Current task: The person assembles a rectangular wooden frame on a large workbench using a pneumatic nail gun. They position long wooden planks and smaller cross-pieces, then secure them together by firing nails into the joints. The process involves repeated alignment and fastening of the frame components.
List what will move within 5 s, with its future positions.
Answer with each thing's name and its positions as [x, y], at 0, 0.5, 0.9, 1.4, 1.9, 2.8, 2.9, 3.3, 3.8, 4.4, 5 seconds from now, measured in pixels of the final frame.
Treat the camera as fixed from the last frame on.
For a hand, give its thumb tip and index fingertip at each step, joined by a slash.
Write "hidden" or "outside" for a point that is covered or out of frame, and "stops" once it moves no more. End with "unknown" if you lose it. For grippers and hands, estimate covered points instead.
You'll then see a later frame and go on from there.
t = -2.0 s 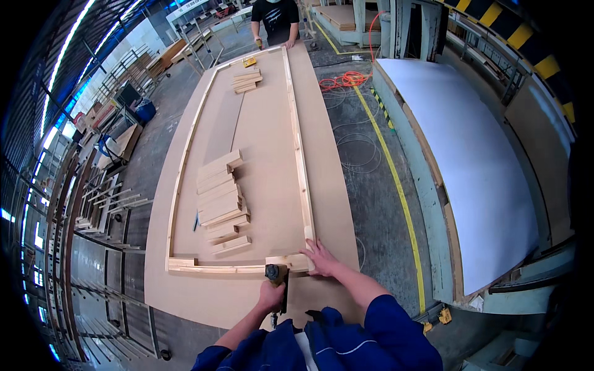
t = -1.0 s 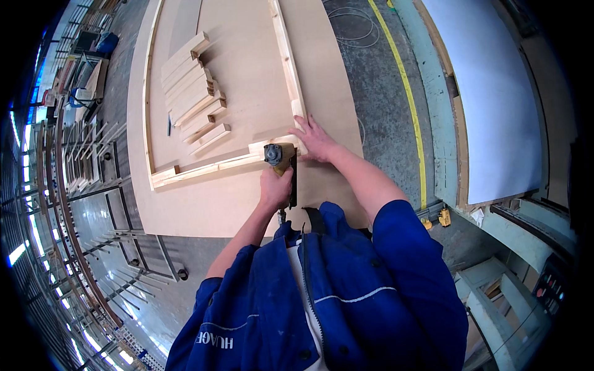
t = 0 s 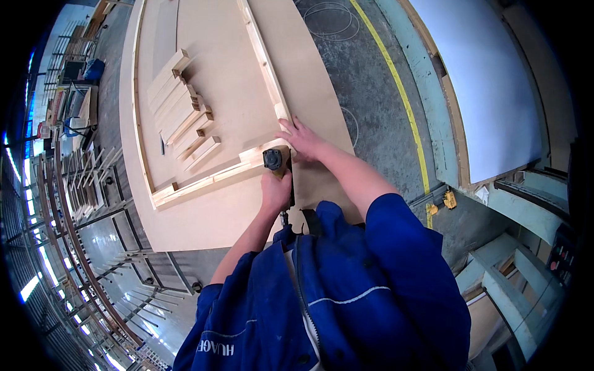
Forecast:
pneumatic nail gun: [278, 168] [276, 171] [275, 172] [272, 161] [274, 162] [254, 211] [254, 209] [258, 207] [255, 208] stops
left hand: [287, 173]/[283, 175] [286, 175]/[283, 180] [285, 175]/[282, 178] [281, 162]/[281, 169] [284, 166]/[281, 169] [256, 217]/[253, 209] [256, 216]/[253, 208] [259, 212]/[256, 201] [256, 210]/[251, 196] [253, 207]/[244, 192] [256, 207]/[245, 197]
right hand: [295, 161]/[276, 134] [294, 159]/[276, 133] [294, 160]/[276, 134] [293, 161]/[276, 134] [295, 161]/[276, 135] [290, 141]/[284, 132] [291, 141]/[285, 132] [216, 215]/[196, 206] [154, 284]/[109, 267] [173, 247]/[157, 235] [189, 299]/[152, 294]

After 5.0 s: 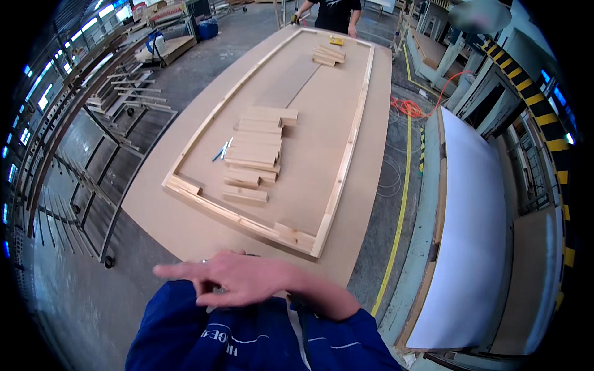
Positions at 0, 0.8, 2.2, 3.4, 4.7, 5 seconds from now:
right hand: [208, 294]/[171, 262] [417, 253]/[430, 257] [309, 257]/[315, 234] [309, 257]/[315, 233] [296, 240]/[304, 227] [296, 237]/[303, 228]

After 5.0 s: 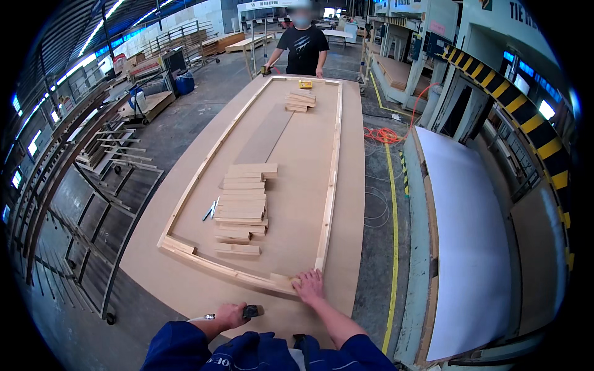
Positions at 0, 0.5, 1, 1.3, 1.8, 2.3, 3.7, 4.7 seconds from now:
pneumatic nail gun: [249, 312] [249, 312] [249, 312] [250, 311] [249, 292] [274, 274] [232, 323] [132, 272]
left hand: [249, 318]/[244, 310] [250, 319]/[244, 310] [250, 320]/[244, 312] [249, 321]/[244, 313] [236, 304]/[238, 295] [256, 283]/[257, 278] [225, 332]/[222, 324] [146, 283]/[138, 269]
right hand: [293, 283]/[299, 274] [293, 285]/[301, 276] [293, 285]/[301, 275] [292, 287]/[301, 278] [291, 287]/[300, 280] [291, 284]/[299, 279] [293, 283]/[296, 276] [294, 354]/[304, 350]

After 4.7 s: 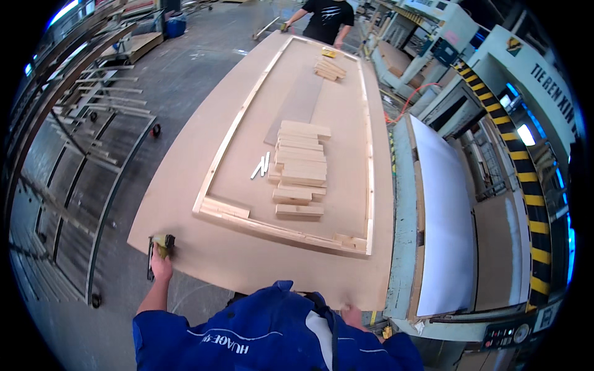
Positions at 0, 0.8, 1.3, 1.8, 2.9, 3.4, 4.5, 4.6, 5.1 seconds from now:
rectangular wooden frame: [278, 233] [282, 233] [277, 239] [276, 229] [277, 65] [324, 225] [268, 240] stops
left hand: [166, 259]/[154, 242] [256, 223]/[249, 230] [249, 223]/[245, 229] [256, 215]/[256, 214] [285, 75]/[297, 69] [315, 235]/[318, 211] [285, 250]/[285, 239] [283, 249]/[284, 239] [244, 233]/[244, 221]
right hand: [341, 310]/[346, 305] [325, 303]/[325, 301] [313, 248]/[307, 252] [322, 237]/[313, 235] [264, 188]/[248, 189] [311, 284]/[315, 281] [323, 324]/[333, 322] [329, 321]/[339, 319] [323, 249]/[328, 242]

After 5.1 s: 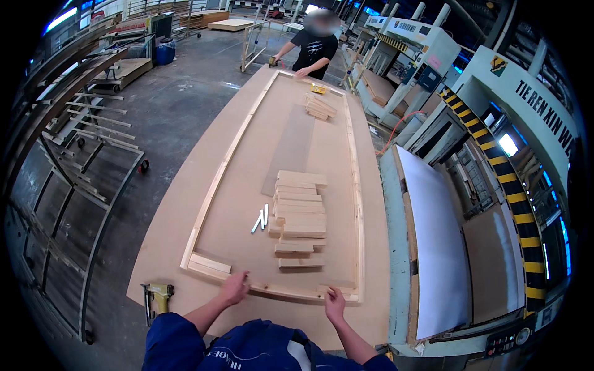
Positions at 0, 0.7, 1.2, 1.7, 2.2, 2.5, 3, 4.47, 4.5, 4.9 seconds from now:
pneumatic nail gun: [157, 299] [156, 297] [158, 287] [174, 271] [179, 271] [178, 271] [178, 274] [179, 263] [179, 263] [171, 259]
rectangular wooden frame: [271, 289] [262, 291] [253, 291] [250, 287] [251, 288] [252, 289] [252, 289] [262, 293] stops
left hand: [247, 287]/[246, 274] [168, 310]/[153, 296] [167, 295]/[163, 298] [181, 284]/[177, 286] [184, 284]/[180, 281] [183, 283]/[180, 281] [183, 286]/[180, 284] [182, 272]/[176, 276] [182, 272]/[176, 276] [172, 271]/[169, 267]
right hand: [325, 295]/[329, 288] [211, 281]/[213, 256] [194, 275]/[184, 252] [191, 278]/[184, 256] [190, 277]/[183, 255] [190, 277]/[183, 256] [190, 277]/[182, 256] [231, 288]/[231, 265] stops

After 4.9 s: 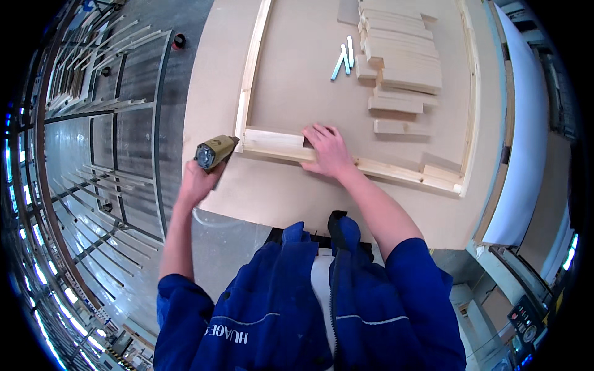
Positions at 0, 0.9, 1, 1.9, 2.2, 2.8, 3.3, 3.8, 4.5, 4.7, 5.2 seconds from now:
pneumatic nail gun: [214, 154] [242, 145] [243, 147] [257, 159] [260, 219] [316, 204] [372, 200] [381, 196] [381, 190] [374, 193] [371, 197]
rectangular wooden frame: [351, 164] [352, 164] [352, 164] [354, 164] [354, 162] [362, 154] [363, 152] [354, 147] [354, 148] [357, 152] [359, 157]
left hand: [222, 164]/[219, 157] [232, 150]/[239, 143] [232, 150]/[239, 143] [246, 167]/[250, 157] [253, 228]/[254, 214] [311, 216]/[304, 206] [365, 213]/[356, 208] [371, 210]/[364, 205] [374, 207]/[366, 201] [372, 209]/[361, 204] [373, 213]/[359, 210]
right hand: [306, 162]/[306, 131] [304, 144]/[304, 132] [304, 145]/[304, 132] [303, 145]/[303, 132] [303, 146]/[304, 129] [386, 220]/[398, 204] [432, 189]/[452, 172] [441, 181]/[446, 157] [438, 181]/[443, 157] [436, 182]/[441, 157] [434, 186]/[441, 158]

